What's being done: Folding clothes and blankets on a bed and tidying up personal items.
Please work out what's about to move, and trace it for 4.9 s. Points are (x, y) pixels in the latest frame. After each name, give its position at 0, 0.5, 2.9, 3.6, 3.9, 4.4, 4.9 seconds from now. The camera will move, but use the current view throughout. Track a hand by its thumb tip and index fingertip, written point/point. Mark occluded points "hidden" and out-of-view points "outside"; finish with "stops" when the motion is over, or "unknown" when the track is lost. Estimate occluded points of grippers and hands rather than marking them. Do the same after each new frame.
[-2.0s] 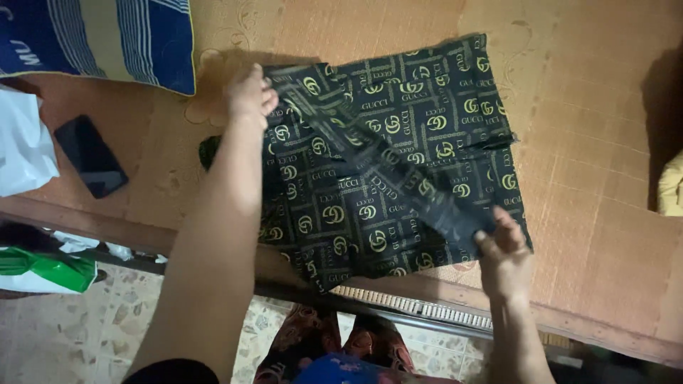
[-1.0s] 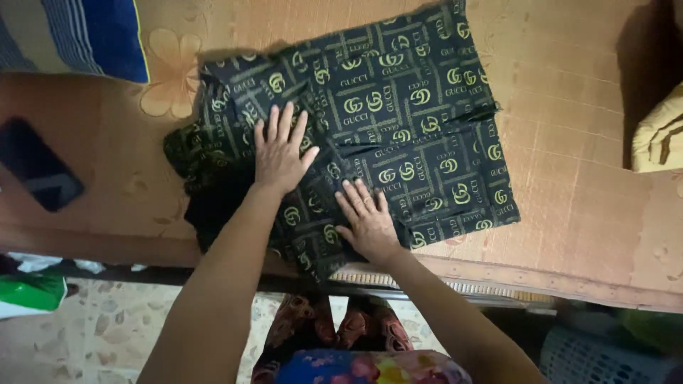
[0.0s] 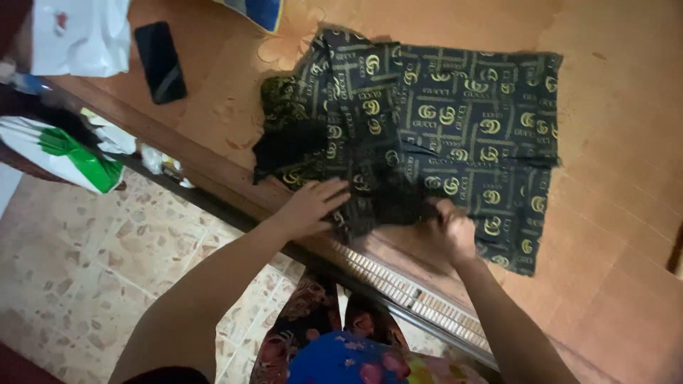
black Gucci-print garment: (416, 149) (438, 156) (403, 135) (399, 115) (381, 115) (392, 113) (409, 110)
left hand: (331, 223)/(349, 193) (330, 222)/(354, 201) (387, 140)/(386, 108) (309, 153)/(304, 147) (252, 109)/(241, 142) (279, 114)/(258, 104) (357, 90)/(346, 63)
right hand: (428, 219)/(433, 204) (498, 247)/(489, 230) (372, 145)/(394, 105) (402, 112)/(432, 82) (337, 118)/(358, 91) (322, 93)/(321, 80) (372, 136)/(378, 136)

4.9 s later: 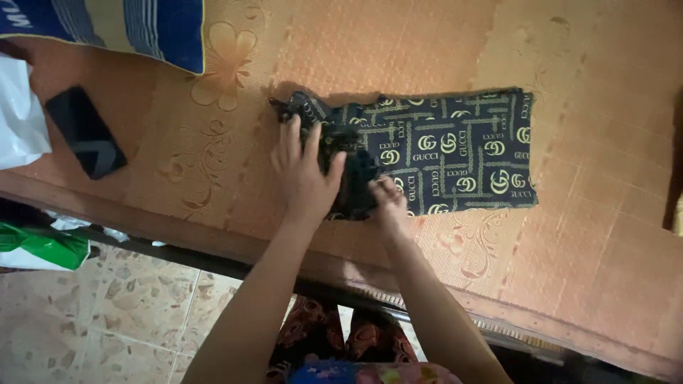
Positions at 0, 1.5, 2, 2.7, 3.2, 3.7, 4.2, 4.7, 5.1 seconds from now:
black Gucci-print garment: (406, 155) (413, 169) (431, 168) (450, 158) (435, 158) (443, 173) (411, 203) (432, 191) (417, 203)
left hand: (344, 155)/(325, 129) (320, 203)/(283, 190) (367, 202)/(354, 156) (405, 155)/(418, 130) (405, 157)/(411, 122) (389, 216)/(358, 191) (411, 242)/(396, 204) (444, 250)/(441, 214) (447, 259)/(440, 232)
right hand: (372, 187)/(378, 181) (349, 179)/(359, 150) (377, 175)/(373, 167) (422, 172)/(434, 161) (382, 208)/(404, 176) (390, 214)/(412, 186) (414, 214)/(395, 219) (454, 213)/(470, 194) (392, 188)/(409, 149)

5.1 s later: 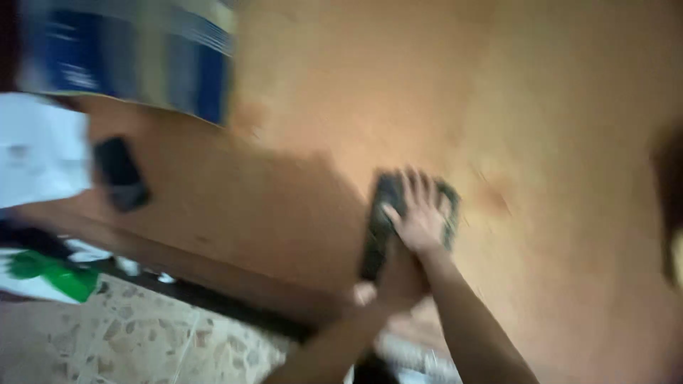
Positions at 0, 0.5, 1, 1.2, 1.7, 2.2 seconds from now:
black Gucci-print garment: (409, 219) (414, 249) (434, 270) (428, 277) (619, 346) outside
left hand: (434, 270)/(428, 245) (388, 320)/(402, 304) (409, 306)/(402, 272) (414, 310)/(402, 276) (579, 363)/(572, 325) (554, 374)/(569, 326)
right hand: (388, 204)/(403, 172) (442, 236)/(463, 221) (431, 288)/(459, 280) (436, 303)/(450, 287) (627, 372)/(632, 361) outside

